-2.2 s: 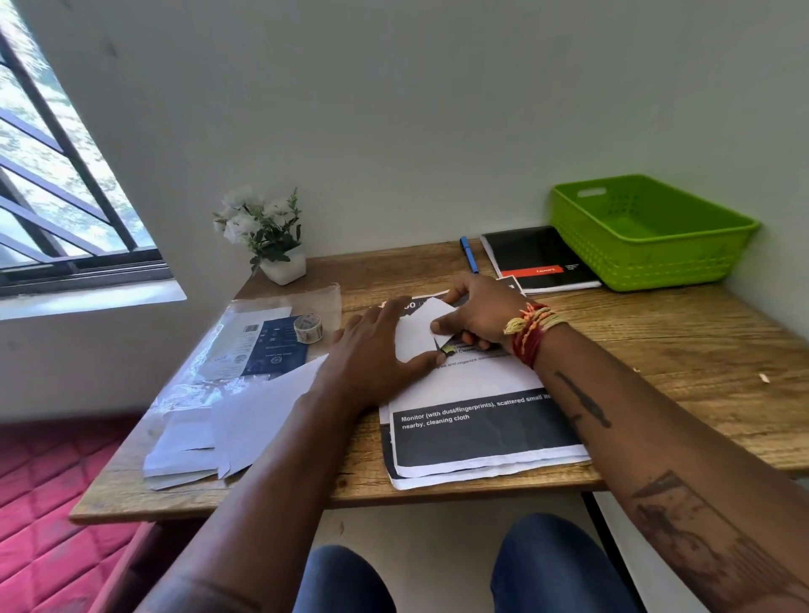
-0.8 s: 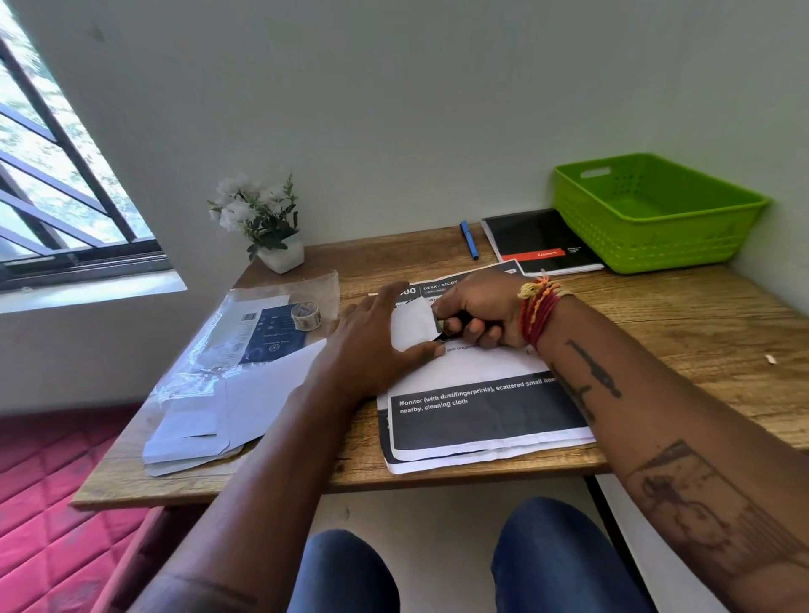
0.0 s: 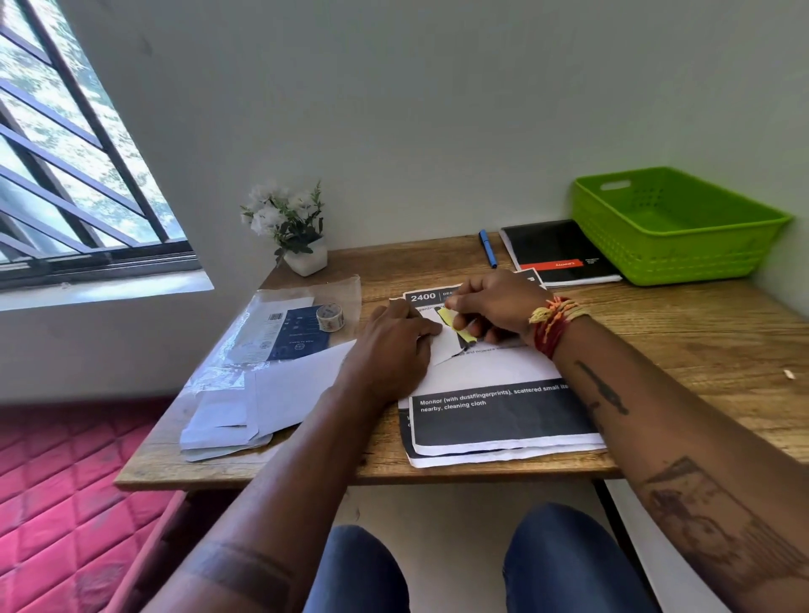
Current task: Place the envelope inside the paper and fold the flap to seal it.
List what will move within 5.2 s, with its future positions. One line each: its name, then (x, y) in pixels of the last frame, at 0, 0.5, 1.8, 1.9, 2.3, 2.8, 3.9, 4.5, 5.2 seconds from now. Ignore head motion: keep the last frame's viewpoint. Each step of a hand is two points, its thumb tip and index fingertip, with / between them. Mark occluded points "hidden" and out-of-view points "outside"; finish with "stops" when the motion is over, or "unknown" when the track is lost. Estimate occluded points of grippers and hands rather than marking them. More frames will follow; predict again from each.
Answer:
left hand: (426, 334)/(440, 323) (429, 335)/(449, 329) (435, 340)/(450, 330) (435, 343)/(452, 333) (430, 347)/(458, 345) (406, 340)/(438, 315) (448, 316)/(429, 316) (439, 307)/(423, 310) (443, 310)/(426, 313)
right hand: (451, 300)/(451, 307) (442, 304)/(440, 293) (441, 304)/(438, 287) (442, 310)/(435, 298) (441, 318)/(436, 309) (442, 319)/(459, 314) (465, 349)/(493, 339) (452, 343)/(500, 330) (453, 348)/(499, 335)

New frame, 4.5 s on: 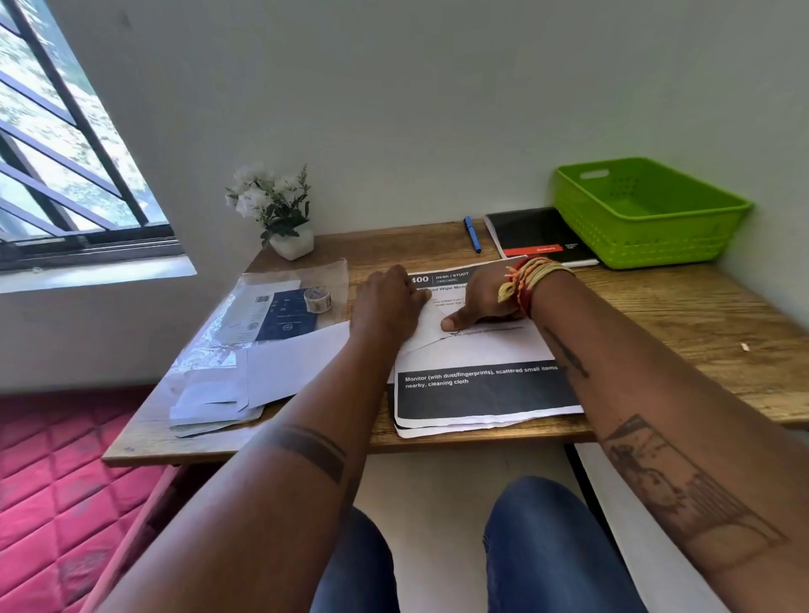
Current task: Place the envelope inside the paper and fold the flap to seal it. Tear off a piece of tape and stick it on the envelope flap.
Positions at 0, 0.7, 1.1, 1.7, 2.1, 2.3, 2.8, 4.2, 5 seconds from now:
white envelope: (324, 349) (321, 350) (319, 334) (448, 225) (444, 239) (438, 314) (517, 314) (482, 323) (482, 323)
left hand: (425, 289)/(409, 291) (429, 292)/(413, 294) (421, 265)/(408, 271) (438, 79)/(440, 141) (387, 217)/(375, 227) (381, 299)/(369, 303) (436, 311)/(435, 287) (305, 303)/(312, 274) (344, 276)/(346, 292)
right hand: (438, 322)/(484, 310) (439, 327)/(483, 315) (435, 297)/(462, 310) (446, 131)/(437, 145) (485, 272)/(449, 219) (486, 328)/(440, 288) (443, 341)/(437, 322) (352, 299)/(345, 279) (344, 283)/(343, 266)

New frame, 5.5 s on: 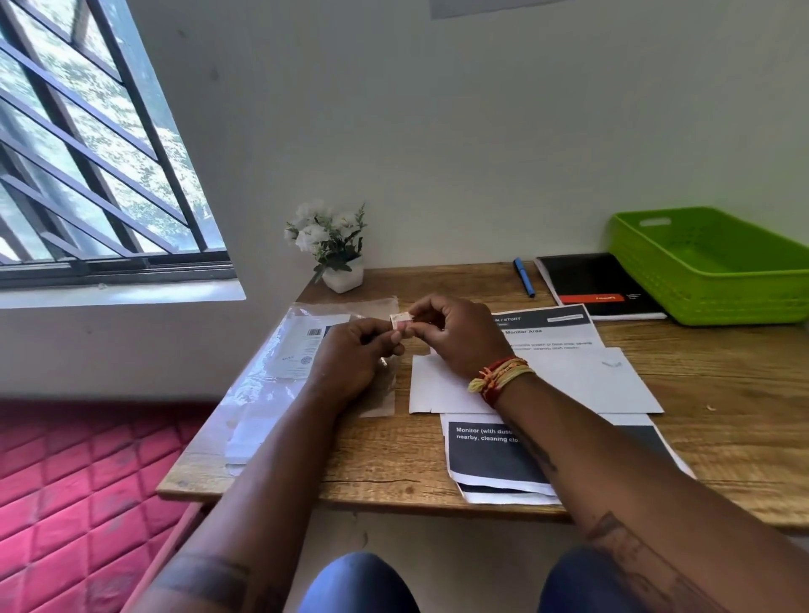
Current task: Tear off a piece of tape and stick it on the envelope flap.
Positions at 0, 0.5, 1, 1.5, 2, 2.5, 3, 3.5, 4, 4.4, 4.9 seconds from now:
small roll of patterned tape: (384, 354) hidden hidden hidden hidden hidden hidden hidden (373, 322) (394, 338) (412, 338)
pink stamp-like piece of tape: (401, 322) (404, 323) (404, 322) (404, 323) (402, 321) (401, 320) (400, 322) (395, 325) (419, 320) (439, 316) (630, 329)
left hand: (400, 330)/(403, 333) (408, 336)/(409, 342) (402, 329)/(407, 331) (405, 334)/(407, 337) (402, 329)/(406, 334) (399, 325)/(403, 331) (400, 329)/(402, 332) (391, 310)/(394, 343) (368, 306)/(375, 325) (404, 333)/(395, 344) (543, 336)/(536, 344)
right hand: (407, 325)/(412, 312) (410, 322)/(421, 322) (422, 314)/(420, 314) (409, 325)/(421, 323) (408, 321)/(418, 322) (407, 322)/(414, 321) (403, 330)/(409, 317) (400, 334)/(402, 328) (385, 345)/(389, 340) (442, 321)/(447, 308) (628, 321)/(625, 322)

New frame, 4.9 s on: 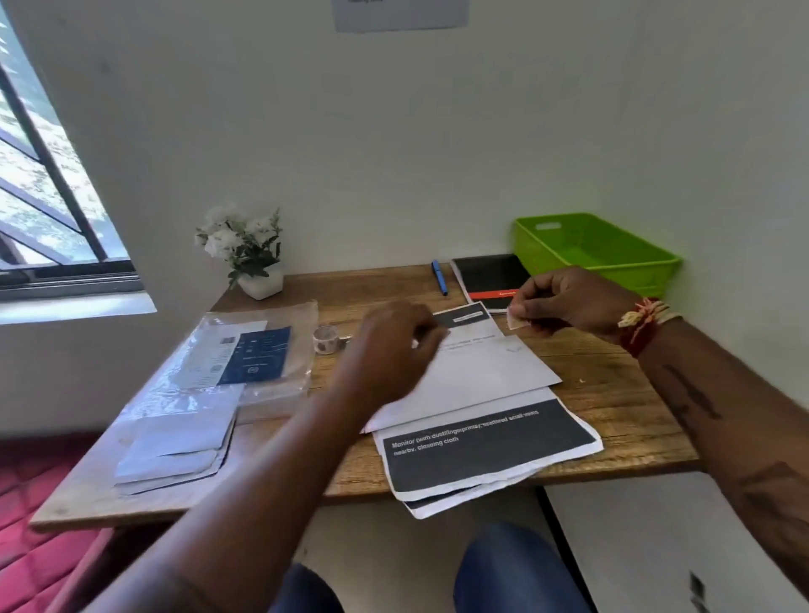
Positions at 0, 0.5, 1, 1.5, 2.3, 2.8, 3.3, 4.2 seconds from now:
white envelope: (455, 379) (455, 379) (455, 379) (455, 379) (455, 379) (455, 379) (455, 379) (493, 387)
pink stamp-like piece of tape: (517, 317) (499, 323) (491, 339) (500, 341) (492, 329) (504, 350) (511, 327) (510, 348)
left hand: (441, 328)/(437, 335) (504, 318)/(493, 350) (500, 348)/(489, 361) (488, 341)/(488, 351) (487, 327)/(487, 340) (494, 343)/(490, 358) (492, 342)/(492, 344) (495, 346)/(494, 340)
right hand: (514, 310)/(514, 311) (509, 319)/(499, 316) (496, 334)/(489, 328) (507, 329)/(499, 326) (504, 326)/(506, 318) (497, 329)/(490, 321) (514, 321)/(506, 309) (508, 342)/(508, 332)

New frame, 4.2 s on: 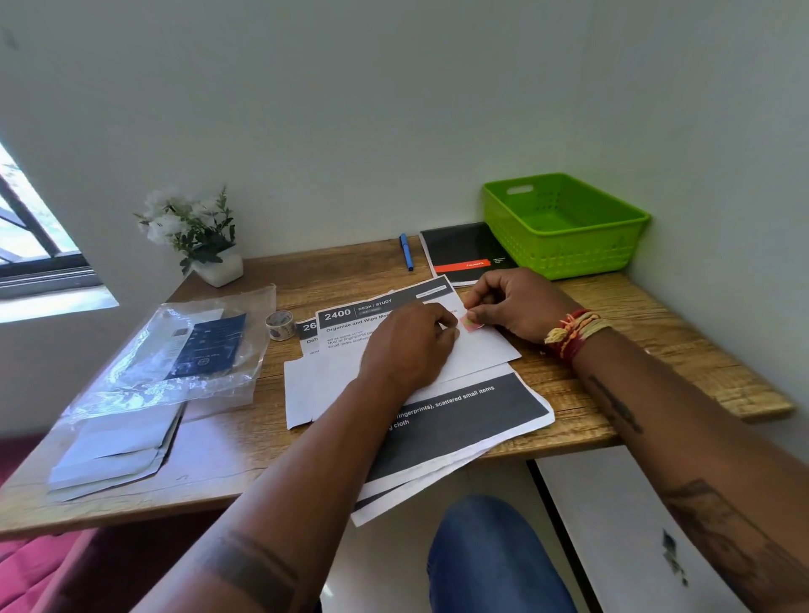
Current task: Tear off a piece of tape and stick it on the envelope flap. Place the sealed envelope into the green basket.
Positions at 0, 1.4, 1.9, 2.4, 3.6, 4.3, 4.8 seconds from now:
white envelope: (453, 364) (464, 358) (358, 374) (342, 415) (393, 414) (542, 295) (570, 192)
pink stamp-like piece of tape: (470, 322) (472, 323) (474, 325) (483, 359) (481, 356) hidden hidden
printed sheet marked 2400: (436, 398) (436, 398) (436, 398) (375, 357) (425, 433) (454, 419) (408, 356)
printed sheet marked 2684: (308, 344) (308, 344) (308, 344) (308, 344) (308, 344) (320, 383) (304, 347)
left hand: (453, 321)/(455, 315) (453, 319)/(462, 307) (451, 336)/(463, 315) (456, 397)/(478, 365) (401, 383)/(384, 368) (493, 404)/(460, 351) (437, 345)/(411, 306)
right hand: (468, 316)/(468, 306) (465, 324)/(486, 312) (486, 331)/(478, 311) (534, 310)/(512, 343) (536, 405)/(514, 400) (606, 273)/(615, 265) (616, 210)/(611, 183)

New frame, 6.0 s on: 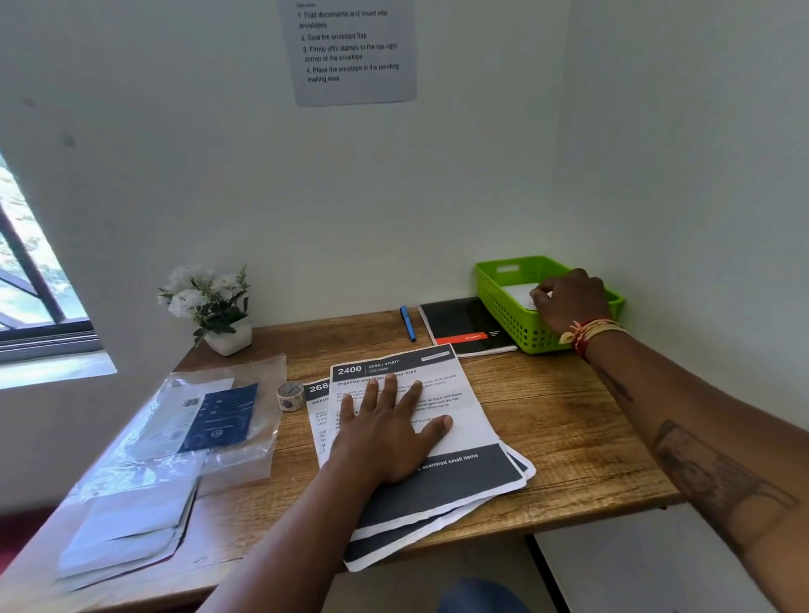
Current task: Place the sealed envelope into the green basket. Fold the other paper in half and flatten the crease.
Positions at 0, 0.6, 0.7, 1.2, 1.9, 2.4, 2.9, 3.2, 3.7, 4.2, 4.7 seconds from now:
printed sheet marked 2400: (417, 427) (417, 427) (417, 427) (417, 427) (414, 414) (438, 427) (427, 422) (438, 419) stops
left hand: (446, 417)/(418, 378) (446, 418)/(418, 378) (446, 418)/(418, 378) (445, 417)/(418, 379) (407, 385)/(405, 375) (427, 418)/(434, 401) (395, 402)/(416, 401) (432, 401)/(433, 374) (430, 406)/(432, 374) (436, 406)/(438, 376) (437, 408)/(436, 377)
right hand: (537, 291)/(544, 294) (531, 295)/(543, 312) (532, 306)/(544, 311) (469, 333)/(463, 334) (423, 337)/(424, 326) (460, 370)/(460, 392) (439, 400)/(435, 400) (450, 389)/(460, 379) (438, 371)/(453, 366) (460, 423)/(456, 385) (465, 397)/(450, 381)

